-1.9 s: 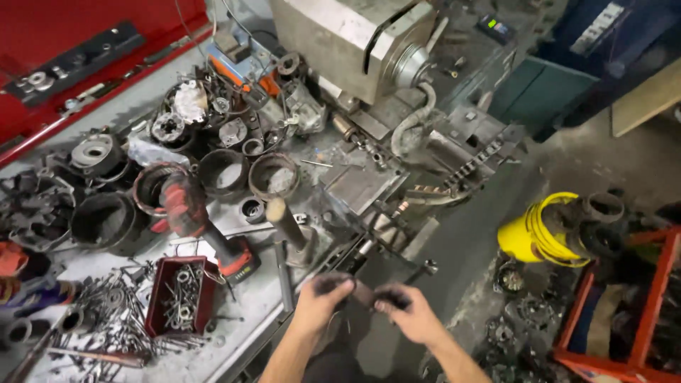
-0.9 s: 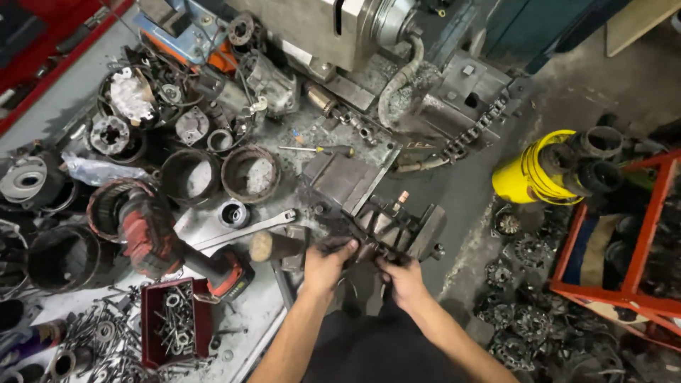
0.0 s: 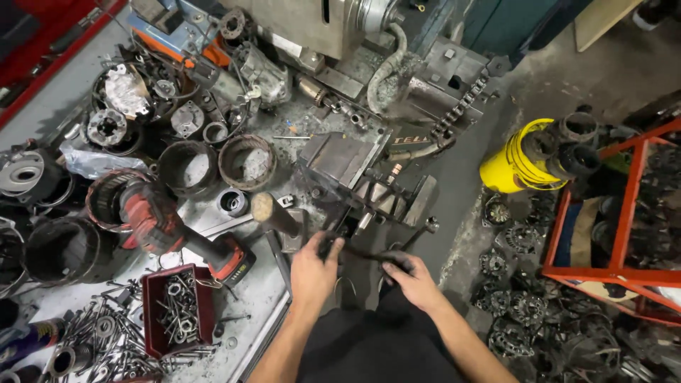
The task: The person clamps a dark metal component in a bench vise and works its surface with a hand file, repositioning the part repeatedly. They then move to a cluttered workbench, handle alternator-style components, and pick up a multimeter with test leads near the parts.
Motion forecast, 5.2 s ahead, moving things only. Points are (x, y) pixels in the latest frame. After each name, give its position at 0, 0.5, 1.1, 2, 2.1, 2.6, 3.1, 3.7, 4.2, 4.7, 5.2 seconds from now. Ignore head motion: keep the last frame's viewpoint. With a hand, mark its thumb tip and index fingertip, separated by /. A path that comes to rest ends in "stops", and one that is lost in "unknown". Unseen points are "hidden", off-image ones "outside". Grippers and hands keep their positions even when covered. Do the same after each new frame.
dark emery cloth strip: (364, 254) (363, 231) (378, 235) (382, 232) (381, 231) (378, 231) (378, 237) (387, 238) (384, 240) (390, 242) (404, 259)
left hand: (341, 240)/(333, 239) (352, 217)/(345, 214) (357, 216)/(351, 233) (342, 207)/(324, 226) (342, 206)/(326, 224) (363, 217)/(348, 230) (361, 219)/(361, 219) (367, 220)/(358, 217) (364, 220)/(364, 215) (369, 222)/(361, 223) (354, 216)/(353, 215)
right hand: (381, 266)/(380, 259) (379, 246)/(382, 245) (380, 246)/(382, 242) (386, 237)/(386, 235) (384, 236)/(386, 234) (387, 242)/(389, 238) (385, 248)/(386, 246) (396, 255)/(393, 256) (402, 256)/(398, 261) (402, 260)/(394, 264) (428, 280)/(418, 278)

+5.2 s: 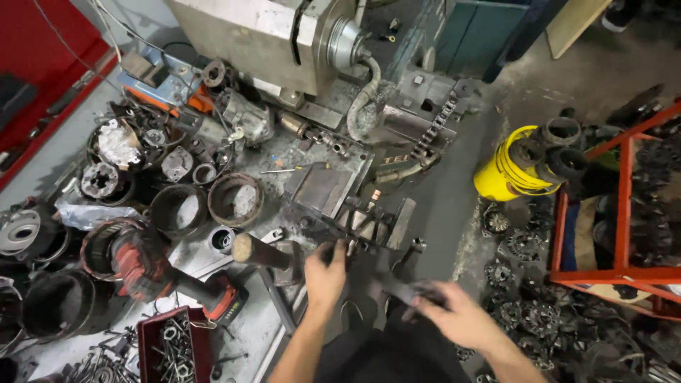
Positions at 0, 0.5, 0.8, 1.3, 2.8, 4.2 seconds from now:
dark emery cloth strip: (392, 285) (366, 272) (364, 262) (377, 274) (363, 256) (363, 261)
left hand: (339, 245)/(339, 245) (340, 266)/(342, 263) (340, 243)/(335, 244) (359, 259)/(347, 245) (316, 228)/(318, 237) (337, 248)/(335, 246)
right hand: (415, 304)/(406, 303) (381, 279)/(370, 269) (369, 271)/(363, 260) (388, 280)/(379, 275) (369, 274)/(371, 267) (369, 269)/(362, 264)

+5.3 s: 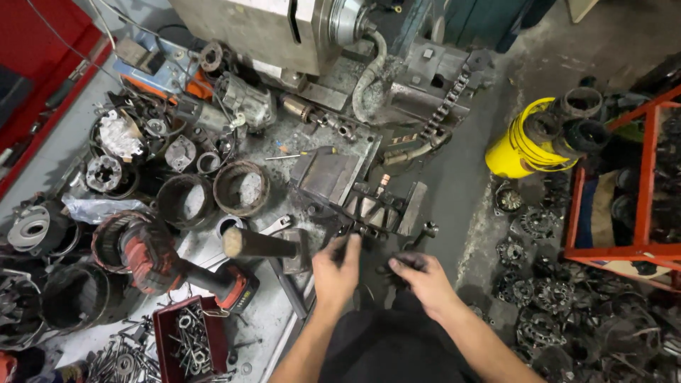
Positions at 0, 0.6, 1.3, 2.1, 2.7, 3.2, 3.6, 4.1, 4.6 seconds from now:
dark emery cloth strip: (378, 252) (389, 256) (377, 247) (343, 238) (360, 247) (358, 246) (365, 251) (352, 235) (374, 255)
left hand: (352, 241)/(352, 241) (357, 235)/(355, 233) (365, 231)/(356, 227) (354, 236)/(358, 230) (364, 240)/(361, 239) (355, 239)/(358, 229) (357, 236)/(352, 231) (356, 229)/(363, 227) (355, 235)/(362, 238)
right hand: (394, 264)/(389, 265) (393, 281)/(387, 278) (379, 258)/(380, 251) (399, 290)/(396, 279) (404, 292)/(400, 286) (396, 303)/(391, 296) (405, 307)/(401, 297) (405, 308)/(401, 299) (417, 312)/(418, 308)

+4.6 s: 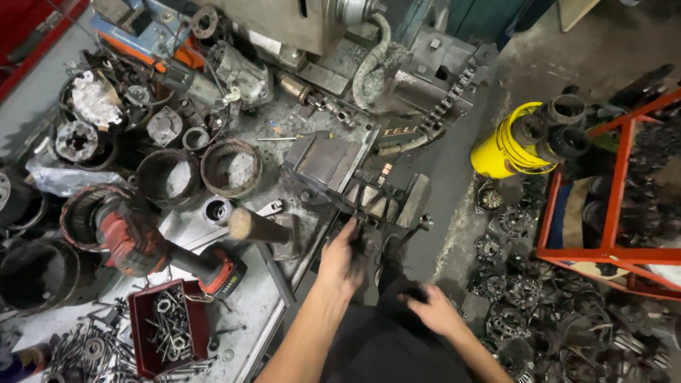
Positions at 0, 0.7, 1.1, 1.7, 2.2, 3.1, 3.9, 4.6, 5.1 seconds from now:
dark emery cloth strip: (367, 243) (359, 261) (362, 273) (334, 297) (323, 314) (292, 302) (323, 331) outside outside
left hand: (351, 222)/(359, 225) (348, 240)/(351, 239) (359, 277)/(351, 269) (333, 309)/(321, 291) (266, 317)/(257, 313) (256, 345)/(254, 348) outside outside outside
right hand: (406, 301)/(406, 297) (399, 296)/(397, 292) (381, 284)/(374, 267) (351, 307)/(343, 293) (345, 307)/(339, 298) (312, 301)/(310, 291) (327, 345)/(317, 337) outside outside

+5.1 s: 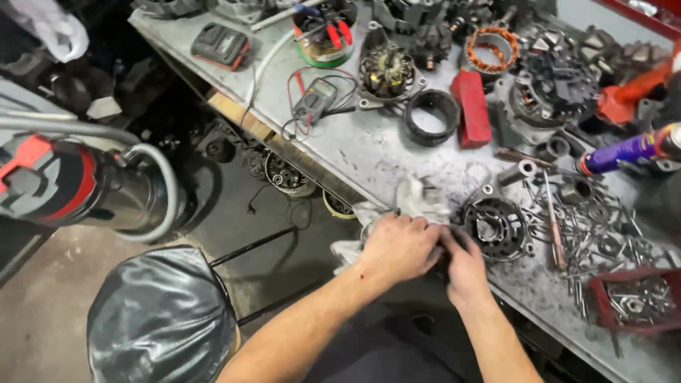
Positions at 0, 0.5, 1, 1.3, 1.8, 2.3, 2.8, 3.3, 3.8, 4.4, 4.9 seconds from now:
dark emery cloth strip: (455, 236) (506, 263) (449, 236) (412, 248) (423, 254) (417, 265) (440, 266) hidden hidden hidden hidden
dirty white rag: (399, 213) (455, 244) (420, 228) (413, 231) (429, 238) (422, 247) (421, 251) (442, 275) (418, 259) (425, 285) (471, 290)
left hand: (433, 252)/(426, 233) (405, 231)/(401, 234) (414, 241)/(412, 242) (396, 236)/(396, 234) (382, 249)/(384, 245) (380, 257)/(383, 250) (393, 288)/(399, 275) (399, 289)/(412, 273) (402, 267)/(412, 224) (387, 321)/(390, 291) unknown
right hand: (443, 227)/(446, 224) (479, 250)/(489, 244) (430, 262)/(432, 240) (420, 282)/(405, 252) (432, 289)/(420, 255) (430, 297)/(417, 267) (438, 297)/(429, 265) (484, 296)/(478, 271) (438, 295)/(447, 270) (445, 286)/(443, 250) (452, 277)/(456, 260)

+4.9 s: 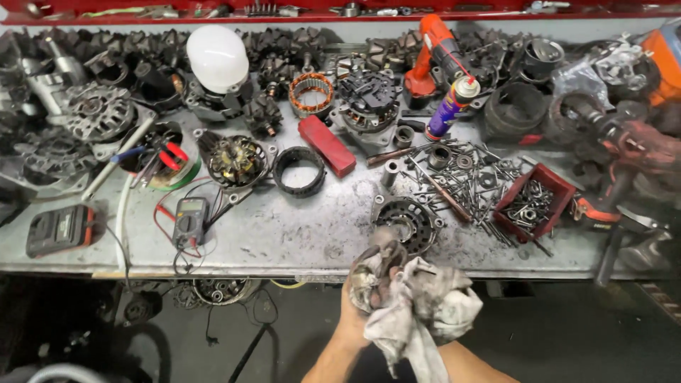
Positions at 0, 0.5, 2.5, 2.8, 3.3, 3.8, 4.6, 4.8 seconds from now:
dirty white rag: (417, 306) (349, 306) hidden hidden hidden hidden hidden hidden
steel vise handle: hidden hidden outside (656, 381) outside outside outside outside
alternator rotor with copper slip rings: hidden hidden outside (676, 309) (655, 311) (654, 312) (662, 309) (659, 307)
right hand: (392, 312)/(387, 293) (357, 311)/(356, 267) outside (626, 355)/(620, 363) outside outside outside outside

